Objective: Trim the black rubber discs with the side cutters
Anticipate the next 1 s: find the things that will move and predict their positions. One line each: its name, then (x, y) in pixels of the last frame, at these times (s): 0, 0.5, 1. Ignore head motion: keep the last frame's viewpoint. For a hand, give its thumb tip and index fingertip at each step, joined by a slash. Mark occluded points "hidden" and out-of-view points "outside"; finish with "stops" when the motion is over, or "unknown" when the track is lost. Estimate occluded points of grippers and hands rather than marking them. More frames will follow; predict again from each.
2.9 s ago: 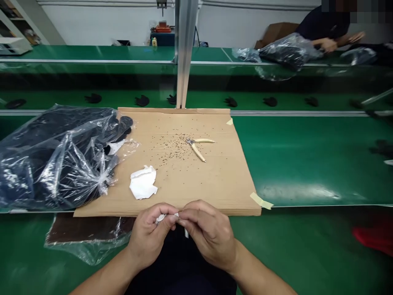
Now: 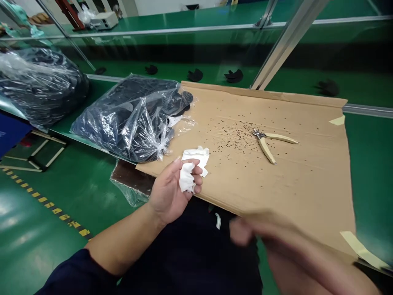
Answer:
small folded white tissue: (187, 178) (219, 202) (219, 207)
left hand: (182, 158)/(197, 164) (221, 205)/(224, 204) (216, 200)/(220, 197)

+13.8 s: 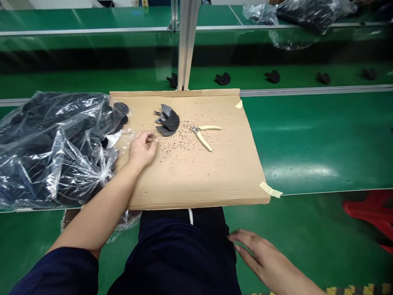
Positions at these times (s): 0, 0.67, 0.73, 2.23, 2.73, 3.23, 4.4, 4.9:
cream-handled side cutters: (203, 134) (206, 131) (212, 127) hidden (215, 130) (214, 128) hidden (217, 129)
curved black part with stem: hidden hidden hidden hidden hidden hidden (177, 121) (169, 128)
bunch of black rubber discs: hidden hidden hidden hidden (97, 139) (112, 123) (146, 126) (131, 133)
left hand: (157, 141)/(155, 135) (175, 119)/(163, 111) (176, 120)/(166, 114) unknown
right hand: (228, 248)/(217, 238) (207, 134)/(206, 127) (211, 134)/(211, 126) unknown

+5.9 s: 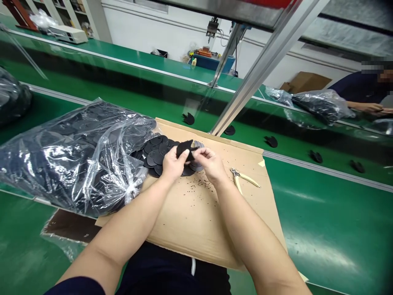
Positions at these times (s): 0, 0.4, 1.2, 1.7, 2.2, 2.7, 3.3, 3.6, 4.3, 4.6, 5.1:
cream-handled side cutters: (240, 178) (240, 178) (240, 178) (240, 178) (240, 178) (240, 178) (240, 178) (240, 178) (212, 174) stops
curved black part with stem: (185, 150) (176, 147) (203, 168) (201, 167) (202, 171) (198, 167) (196, 163) (194, 161) (194, 162) (197, 162) (197, 163)
right hand: (194, 152)/(195, 153) (184, 155)/(185, 153) (208, 171)/(207, 162) (207, 170)/(205, 161) (208, 172)/(209, 184) (206, 174)/(201, 165) (212, 172)/(213, 160) (227, 179)/(235, 171) (207, 178)/(210, 164) (208, 178)/(210, 166) (208, 178)/(208, 167)

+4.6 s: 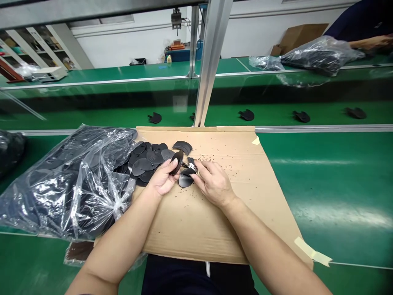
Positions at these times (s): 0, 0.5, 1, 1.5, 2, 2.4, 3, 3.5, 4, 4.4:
cream-handled side cutters: (197, 170) (196, 171) (207, 166) (191, 175) (187, 175) (190, 178) (221, 161) (211, 161) (211, 159) (208, 163)
curved black part with stem: (177, 161) (178, 162) (175, 161) (170, 165) (172, 168) (175, 172) (172, 158) (118, 114) (118, 120) (118, 120)
curved black part with stem: hidden hidden hidden hidden hidden hidden (144, 117) (144, 117) (145, 109) (170, 143)
left hand: (180, 159)/(177, 161) (181, 161)/(179, 162) (175, 159)/(172, 153) (173, 159)/(175, 154) (176, 160)/(178, 156) (180, 163)/(181, 160) (170, 154)/(167, 151) (123, 117)/(118, 110) (147, 116)/(143, 110) (168, 135)/(165, 134)
right hand: (193, 175)/(193, 161) (193, 174)/(192, 163) (201, 168)/(200, 158) (187, 177)/(185, 168) (185, 180)/(182, 173) (190, 182)/(187, 181) (213, 160)/(214, 152) (205, 163)/(205, 154) (206, 163)/(207, 153) (202, 166)/(200, 156)

